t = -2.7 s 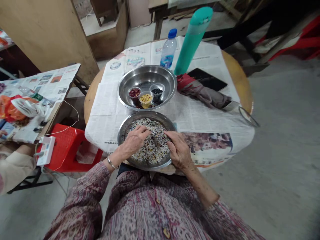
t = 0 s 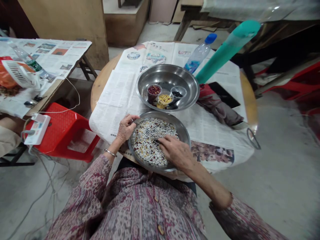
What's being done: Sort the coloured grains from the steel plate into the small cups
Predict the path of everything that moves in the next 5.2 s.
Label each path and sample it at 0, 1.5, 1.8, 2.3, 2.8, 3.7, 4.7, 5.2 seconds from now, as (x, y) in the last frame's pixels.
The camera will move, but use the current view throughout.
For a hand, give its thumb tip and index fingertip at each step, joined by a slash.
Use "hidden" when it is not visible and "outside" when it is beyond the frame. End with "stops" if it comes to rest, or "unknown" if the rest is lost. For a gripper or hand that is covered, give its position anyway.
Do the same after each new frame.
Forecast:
right hand: (161, 144)/(157, 143) (140, 144)/(135, 145) (148, 132)/(146, 131) (149, 150)/(142, 149) (152, 163)/(147, 164) (155, 131)/(151, 131) (159, 141)/(151, 137) (151, 140)/(147, 139)

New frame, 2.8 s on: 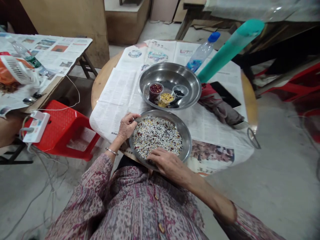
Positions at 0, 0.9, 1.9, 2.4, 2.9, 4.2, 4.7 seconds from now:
right hand: (153, 161)/(147, 162) (156, 130)/(152, 130) (161, 139)/(152, 136) (152, 138)/(148, 138) (155, 143)/(151, 144) (152, 139)/(152, 130) (143, 135)/(138, 137)

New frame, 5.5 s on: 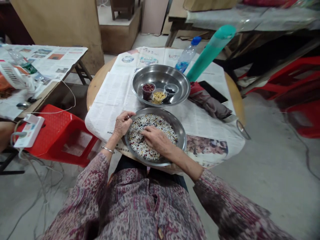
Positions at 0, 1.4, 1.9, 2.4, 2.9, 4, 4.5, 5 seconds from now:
right hand: (145, 137)/(140, 138) (151, 135)/(145, 134) (141, 145)/(136, 146) (154, 151)/(151, 153) (152, 131)/(149, 134) (147, 129)/(144, 131) (155, 122)/(152, 121) (148, 142)/(146, 143)

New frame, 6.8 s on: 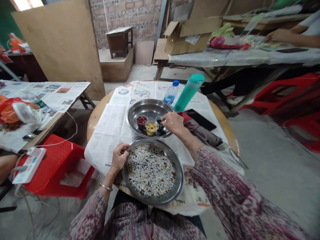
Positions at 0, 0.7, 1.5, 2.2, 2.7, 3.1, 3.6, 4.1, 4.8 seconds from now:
right hand: (164, 122)/(161, 122) (143, 182)/(144, 186) (150, 167)/(147, 168) (144, 184)/(140, 187) (157, 183)/(153, 185) (153, 159)/(148, 153) (140, 159)/(137, 159) (149, 152)/(145, 152) (161, 163)/(157, 165)

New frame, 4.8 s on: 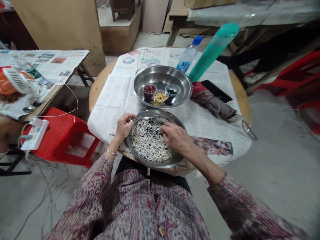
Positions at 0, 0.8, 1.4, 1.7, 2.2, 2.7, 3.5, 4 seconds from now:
left hand: (134, 122)/(137, 118) (133, 122)/(137, 117) (133, 123)/(137, 117) (134, 122)/(136, 117) (137, 124)/(141, 118) (151, 145)/(157, 140) (157, 143)/(161, 142) (157, 136)/(162, 138)
right hand: (165, 132)/(161, 135) (159, 132)/(157, 126) (163, 159)/(156, 163) (161, 138)/(153, 135) (169, 144)/(164, 142) (171, 145)/(165, 141) (175, 145)/(170, 146) (177, 145)/(170, 140)

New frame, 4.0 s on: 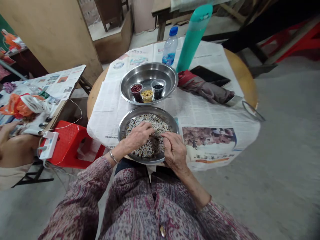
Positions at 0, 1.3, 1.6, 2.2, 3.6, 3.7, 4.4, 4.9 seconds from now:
left hand: (148, 133)/(154, 134) (155, 134)/(163, 131) (137, 132)/(146, 131) (134, 135)/(136, 138) (125, 125)/(128, 121) (124, 126)/(129, 123) (125, 124)/(127, 118) (126, 124)/(127, 118)
right hand: (165, 140)/(159, 135) (166, 140)/(160, 138) (166, 140)/(160, 139) (164, 141)/(159, 140) (145, 154)/(140, 153) (146, 148)/(142, 151) (133, 143)/(131, 144) (146, 130)/(146, 125)

